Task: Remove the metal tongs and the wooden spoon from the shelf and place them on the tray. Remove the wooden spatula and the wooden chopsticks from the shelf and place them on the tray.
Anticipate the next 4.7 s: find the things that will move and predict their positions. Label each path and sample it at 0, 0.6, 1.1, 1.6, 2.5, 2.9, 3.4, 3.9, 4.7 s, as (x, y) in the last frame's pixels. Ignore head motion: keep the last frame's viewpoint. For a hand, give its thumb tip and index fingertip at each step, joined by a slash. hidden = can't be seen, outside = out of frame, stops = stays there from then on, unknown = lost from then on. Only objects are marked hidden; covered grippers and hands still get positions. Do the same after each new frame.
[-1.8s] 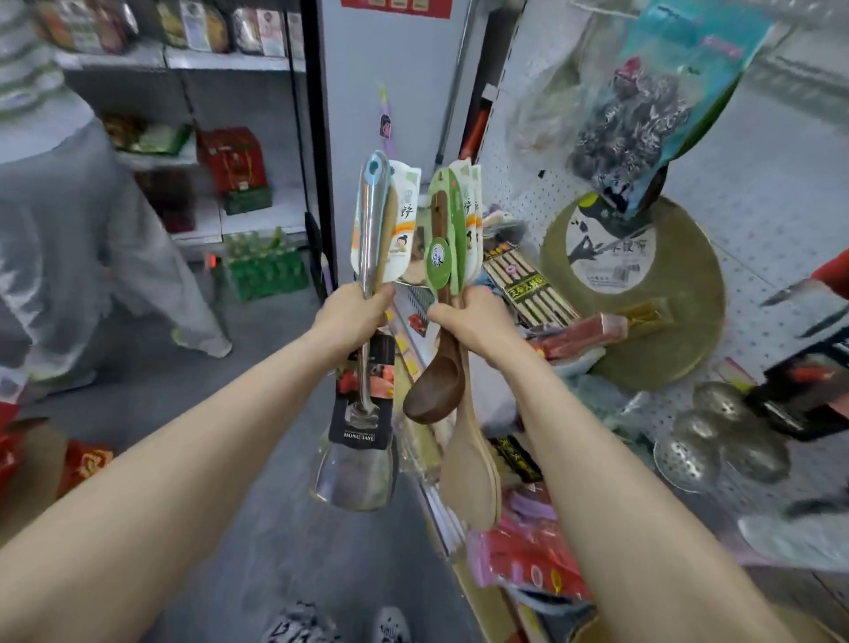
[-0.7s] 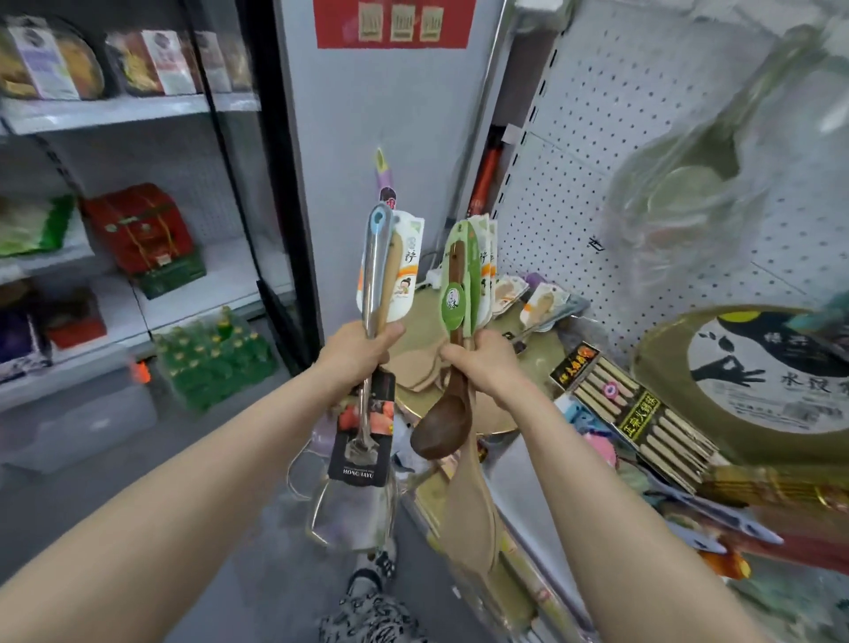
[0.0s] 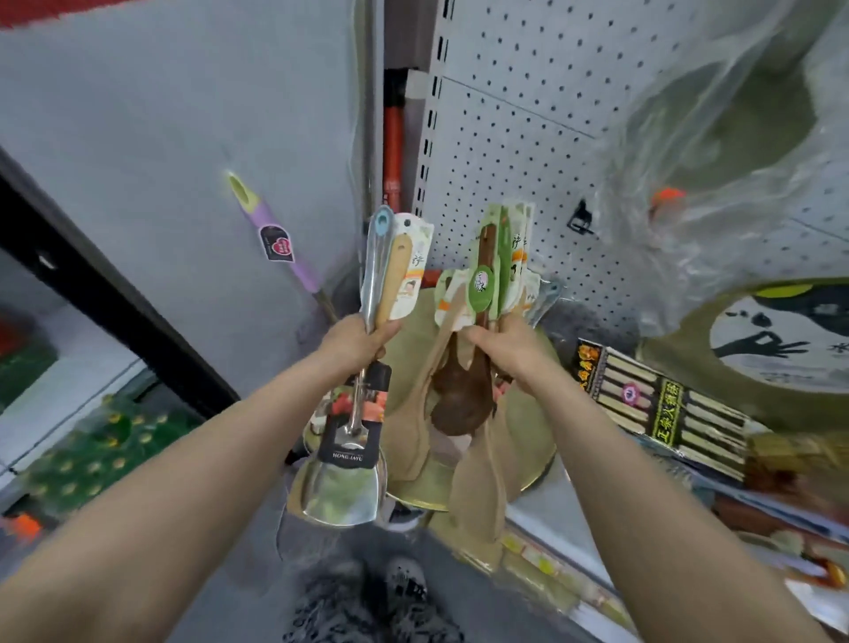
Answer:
steel turner and wooden spatula bunch: (362, 378) (390, 349) (382, 357) (384, 361) hidden hidden hidden hidden hidden
dark wooden spoon and light spatulas bunch: (482, 365) (453, 352) (434, 358) (460, 357) (460, 357) hidden hidden hidden hidden
left hand: (400, 319)/(385, 339) (421, 311)/(401, 311) (416, 329)/(413, 313) (477, 327)/(484, 323) outside unknown
right hand: (464, 325)/(474, 335) (451, 318)/(459, 324) (463, 327)/(490, 324) (511, 341)/(517, 331) outside unknown

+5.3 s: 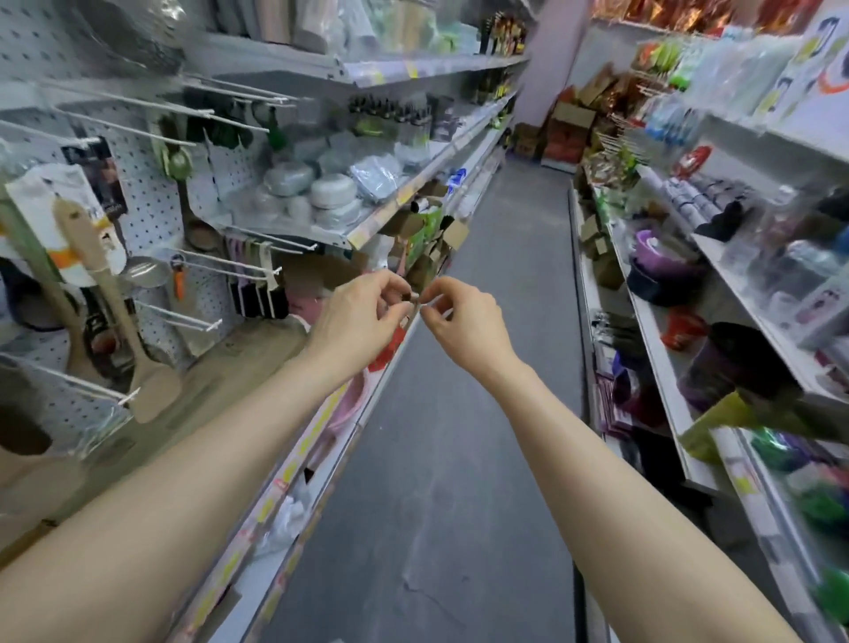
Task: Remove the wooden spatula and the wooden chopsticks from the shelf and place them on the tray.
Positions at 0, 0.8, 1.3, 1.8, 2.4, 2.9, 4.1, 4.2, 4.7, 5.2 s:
wooden spatula and steel turner bunch: (117, 305) (117, 305) (117, 305) (87, 296) (95, 302) (91, 313) (143, 306) (152, 308) (159, 323) (157, 377)
dark and light wooden spatulas bunch: hidden hidden (66, 250) (66, 250) (66, 250) (79, 259) (119, 263) (128, 265) (166, 268) (183, 290)
left hand: (408, 304)/(409, 293) (249, 242)/(245, 233) (133, 319)/(106, 323) (120, 291)/(83, 300) (121, 287)/(77, 292) (99, 293)/(57, 302) (136, 281)/(118, 291) (140, 286)/(118, 287) (155, 305)/(126, 300) (133, 346)/(81, 357)
right hand: (428, 307)/(422, 303) (254, 231)/(248, 228) (168, 272)/(158, 272) (132, 273)/(109, 264) (103, 293)/(39, 270) (108, 301)/(57, 305) (95, 301)/(86, 309) (107, 303)/(93, 311) (166, 305)/(136, 322) (172, 325)/(160, 332)

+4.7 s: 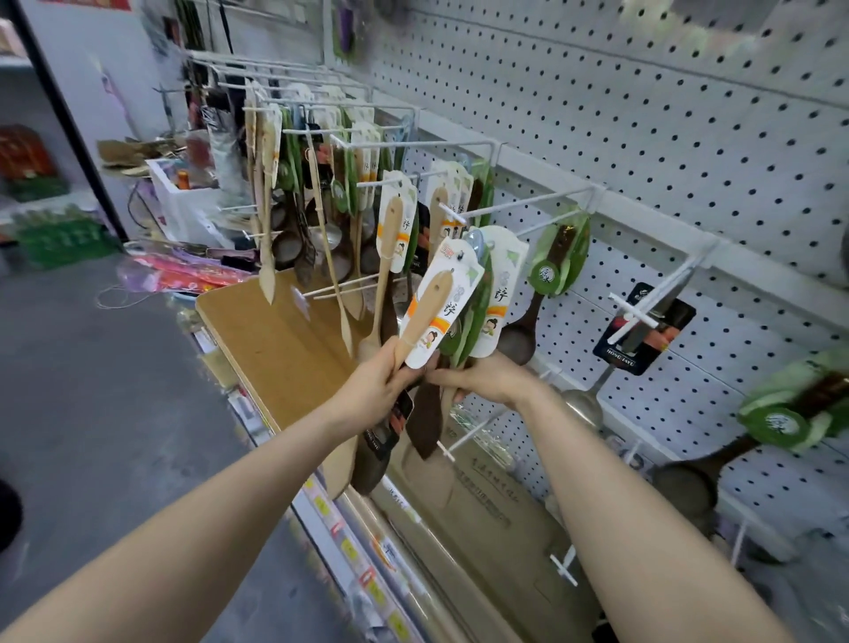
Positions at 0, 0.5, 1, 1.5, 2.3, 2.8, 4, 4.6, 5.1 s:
wooden spatula and steel turner bunch: (391, 369) (316, 360) (250, 370) (22, 338) outside outside outside outside (53, 88)
dark and light wooden spatulas bunch: (454, 369) (405, 375) (339, 387) (118, 325) (62, 206) outside (15, 90) (26, 77) (95, 94)
left hand: (416, 367)/(421, 346) (345, 339)/(347, 314) (292, 345)/(299, 330) (66, 304)/(73, 297) outside outside outside (6, 71)/(5, 74) (80, 85)/(81, 88)
right hand: (422, 379)/(426, 368) (389, 380)/(397, 378) (327, 391)/(346, 392) (126, 313)/(143, 344) (33, 195)/(75, 213) outside/(12, 155) outside/(27, 92) (23, 71)/(39, 80) (99, 93)/(113, 99)

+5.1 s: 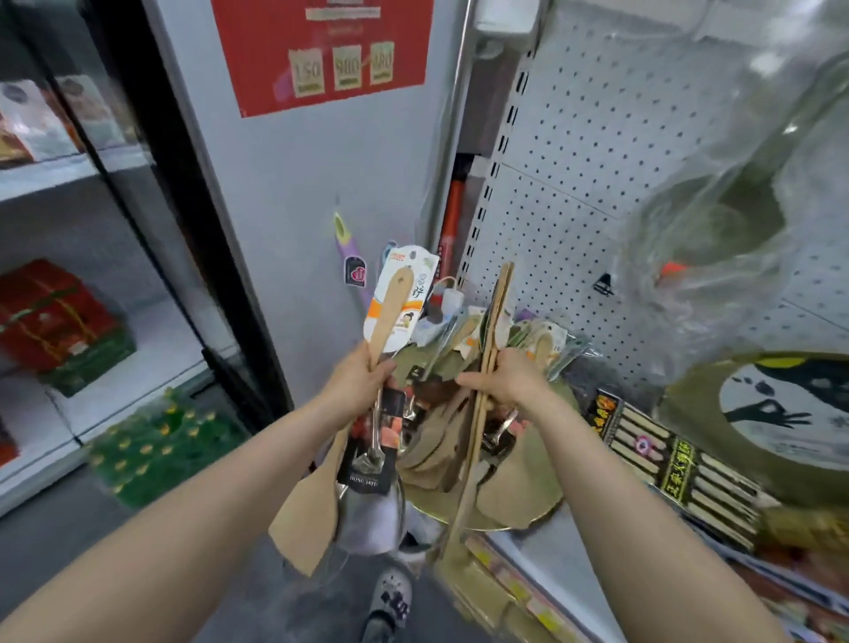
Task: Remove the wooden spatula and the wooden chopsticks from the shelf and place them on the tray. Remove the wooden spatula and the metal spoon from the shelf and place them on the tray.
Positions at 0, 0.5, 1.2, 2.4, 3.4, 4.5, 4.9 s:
wooden spatula and steel turner bunch: (358, 404) (424, 342) (438, 362) (427, 363) (444, 359) hidden hidden
dark and light wooden spatulas bunch: (478, 404) (523, 385) (516, 397) (512, 403) (500, 392) hidden hidden
left hand: (393, 357)/(389, 358) (456, 315)/(451, 316) (466, 339)/(466, 330) (452, 337)/(453, 342) (525, 329)/(537, 315) unknown
right hand: (455, 375)/(481, 377) (512, 367)/(525, 368) (528, 368)/(533, 373) (513, 373)/(520, 367) (543, 352)/(556, 344) unknown

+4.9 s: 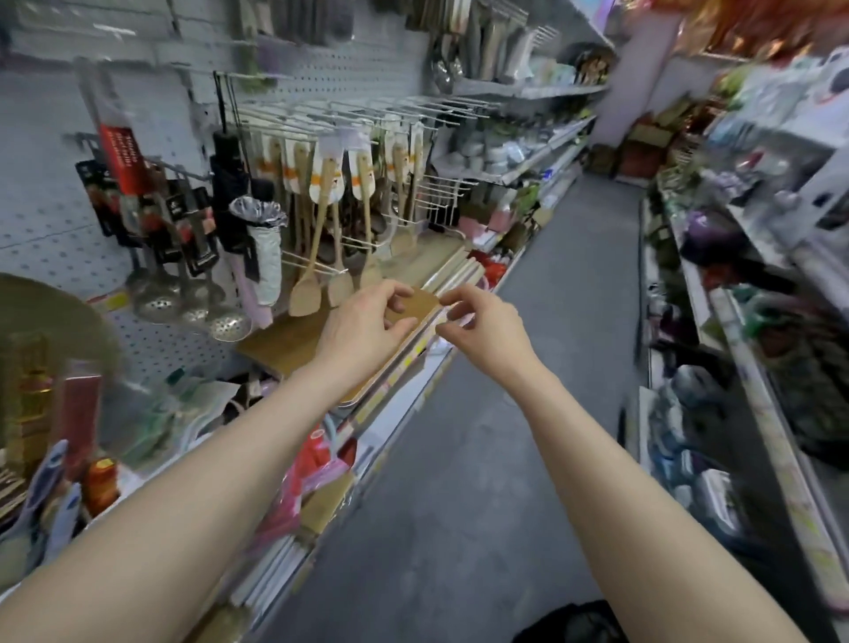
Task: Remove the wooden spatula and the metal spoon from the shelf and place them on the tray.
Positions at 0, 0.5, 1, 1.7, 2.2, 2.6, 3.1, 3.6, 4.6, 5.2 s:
left hand: (414, 320)/(413, 296) (453, 238)/(453, 222) (496, 224)/(496, 212) (512, 194)/(508, 184) (447, 178)/(439, 171) (421, 182)/(404, 177) (415, 180)/(407, 181) (410, 183)/(400, 180) (405, 180)/(394, 173) (420, 178)/(405, 171)
right hand: (442, 326)/(443, 305) (470, 251)/(471, 238) (506, 233)/(507, 223) (523, 202)/(521, 194) (464, 178)/(462, 172) (429, 179)/(422, 173) (413, 175)/(400, 169) (406, 181)/(386, 165) (392, 173)/(386, 177) (391, 173)/(381, 172)

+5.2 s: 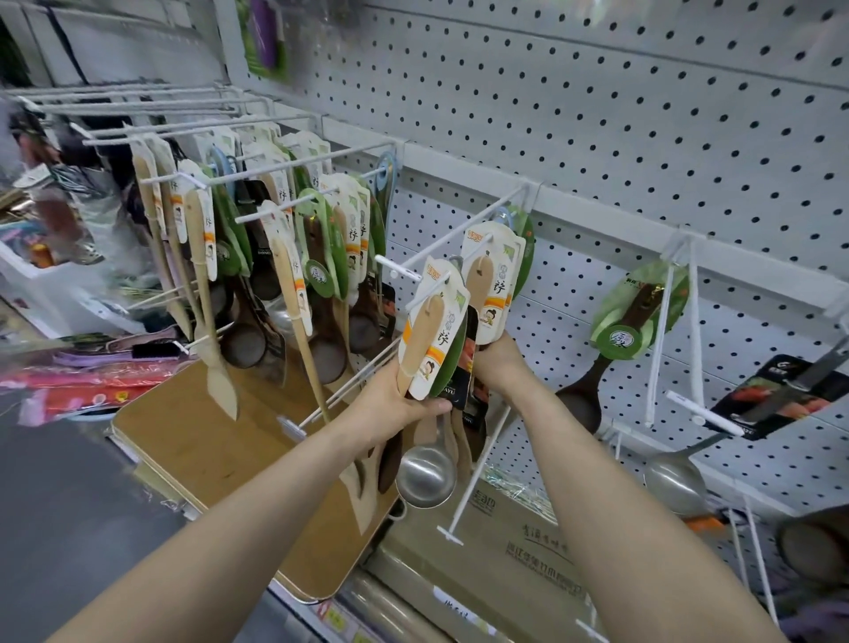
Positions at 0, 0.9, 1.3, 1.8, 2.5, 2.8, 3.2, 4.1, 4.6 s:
wooden spatulas and steel ladle bunch: (409, 395) (369, 446) (356, 449) (319, 462) (175, 466) (8, 450) outside outside outside
wooden spatulas and black-labelled turner bunch: (475, 347) (452, 385) (449, 392) (402, 427) (243, 501) (70, 454) outside outside outside
left hand: (450, 407)/(442, 360) (412, 465)/(404, 408) (390, 468)/(385, 418) (336, 478)/(342, 443) (170, 461)/(182, 419) outside outside outside outside
right hand: (447, 343)/(452, 329) (418, 380)/(425, 364) (422, 387)/(425, 373) (372, 434)/(379, 425) (166, 493)/(204, 447) outside/(3, 396) outside outside outside

